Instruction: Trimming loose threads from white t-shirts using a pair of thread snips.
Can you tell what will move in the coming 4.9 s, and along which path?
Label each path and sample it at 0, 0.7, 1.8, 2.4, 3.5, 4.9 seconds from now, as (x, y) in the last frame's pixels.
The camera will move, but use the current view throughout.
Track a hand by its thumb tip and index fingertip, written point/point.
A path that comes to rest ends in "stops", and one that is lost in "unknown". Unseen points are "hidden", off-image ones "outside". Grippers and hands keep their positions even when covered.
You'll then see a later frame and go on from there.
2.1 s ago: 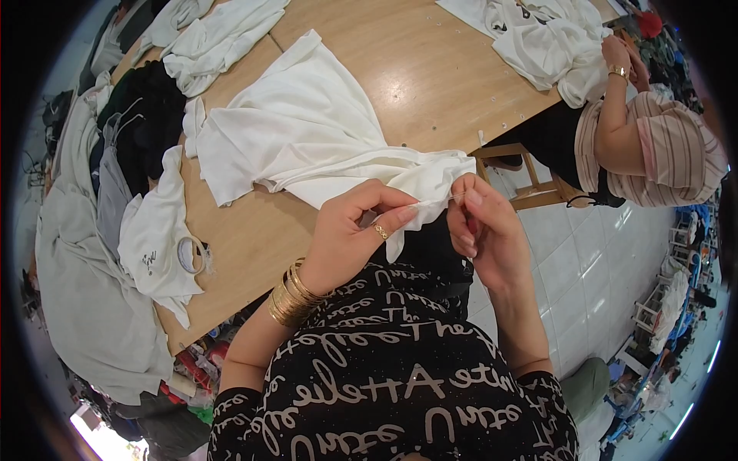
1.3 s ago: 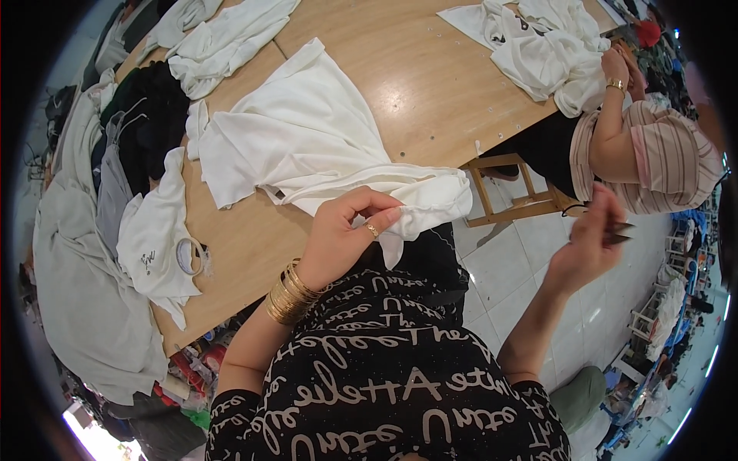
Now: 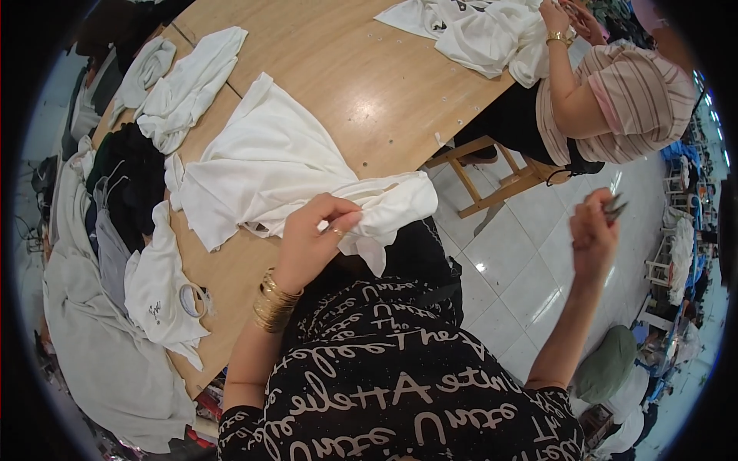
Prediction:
red-handled thread snips: (612, 210) (505, 202) hidden (459, 221) (626, 242) (397, 222)
left hand: (359, 219)/(357, 215) (352, 224)/(350, 219) (364, 220)/(363, 212) (381, 213)/(380, 205) (365, 208)/(364, 200) (360, 199)/(359, 192)
right hand: (585, 203)/(584, 207) (489, 200)/(482, 219) (544, 208)/(540, 197) (435, 219)/(429, 236) (618, 238)/(612, 239) (378, 220)/(385, 205)

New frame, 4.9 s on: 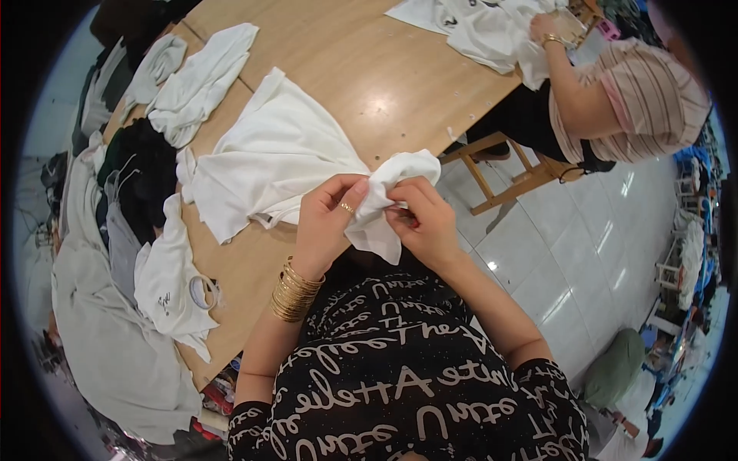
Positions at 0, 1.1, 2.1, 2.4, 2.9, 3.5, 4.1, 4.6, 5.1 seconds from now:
white t-shirt with "Don't touch me" print: (294, 161) (272, 149) (269, 170) (279, 173) (227, 217) (75, 126) (130, 17) (69, 125) (94, 66)
red-handled thread snips: (406, 214) (505, 104) (346, 170) (385, 210) (358, 207) hidden hidden hidden hidden
left hand: (368, 190)/(368, 184) (148, 182)/(152, 176) (330, 216)/(323, 206) (292, 238)/(295, 233) (189, 217)/(190, 197) unknown
right hand: (387, 213)/(394, 197) (478, 96)/(477, 86) (320, 188)/(327, 187) (371, 217)/(367, 202) (318, 237)/(305, 171) unknown

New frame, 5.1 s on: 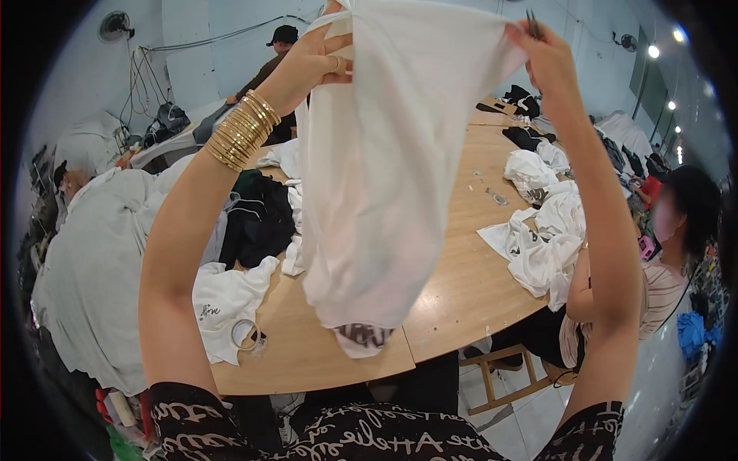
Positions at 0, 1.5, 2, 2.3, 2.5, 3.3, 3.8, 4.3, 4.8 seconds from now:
white t-shirt with "Don't touch me" print: (381, 167) (436, 197) (433, 226) (412, 220) (389, 214) (390, 323) (414, 289) (380, 318) (386, 316)
red-handled thread snips: (534, 30) hidden hidden hidden hidden (478, 349) (507, 258) (487, 353) (457, 359)
left hand: (355, 58)/(347, 14) (408, 136)/(405, 119) (298, 61)/(291, 69) unknown

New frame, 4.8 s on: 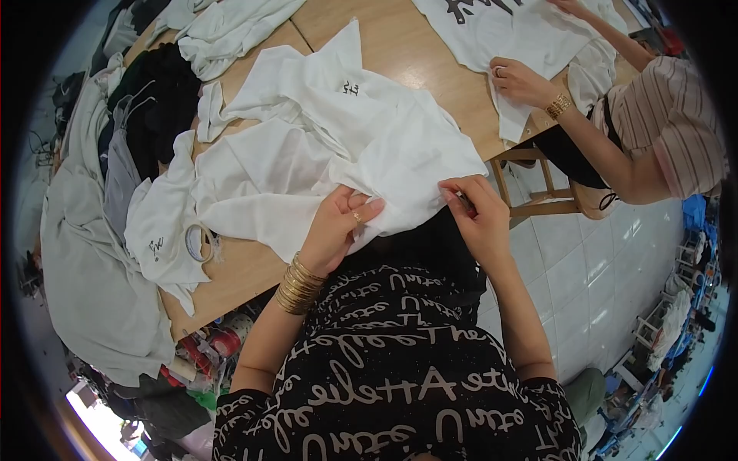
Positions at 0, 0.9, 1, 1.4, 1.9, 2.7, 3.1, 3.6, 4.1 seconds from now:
red-handled thread snips: (466, 203) (419, 203) (417, 203) (416, 206) (417, 209) (436, 211) (432, 211) (436, 215) (435, 217)
left hand: (379, 202)/(381, 185) (370, 204)/(382, 195) (371, 204)/(383, 197) (377, 206)/(389, 200) (378, 207)/(390, 194) (358, 188)/(367, 167) (389, 212)/(371, 169) stops
right hand: (451, 196)/(450, 185) (415, 215)/(425, 197) (414, 214)/(426, 199) (417, 213)/(427, 202) (422, 215)/(430, 204) (427, 220)/(441, 202) (431, 218)/(442, 205) (438, 219)/(449, 211) (426, 225)/(443, 212)

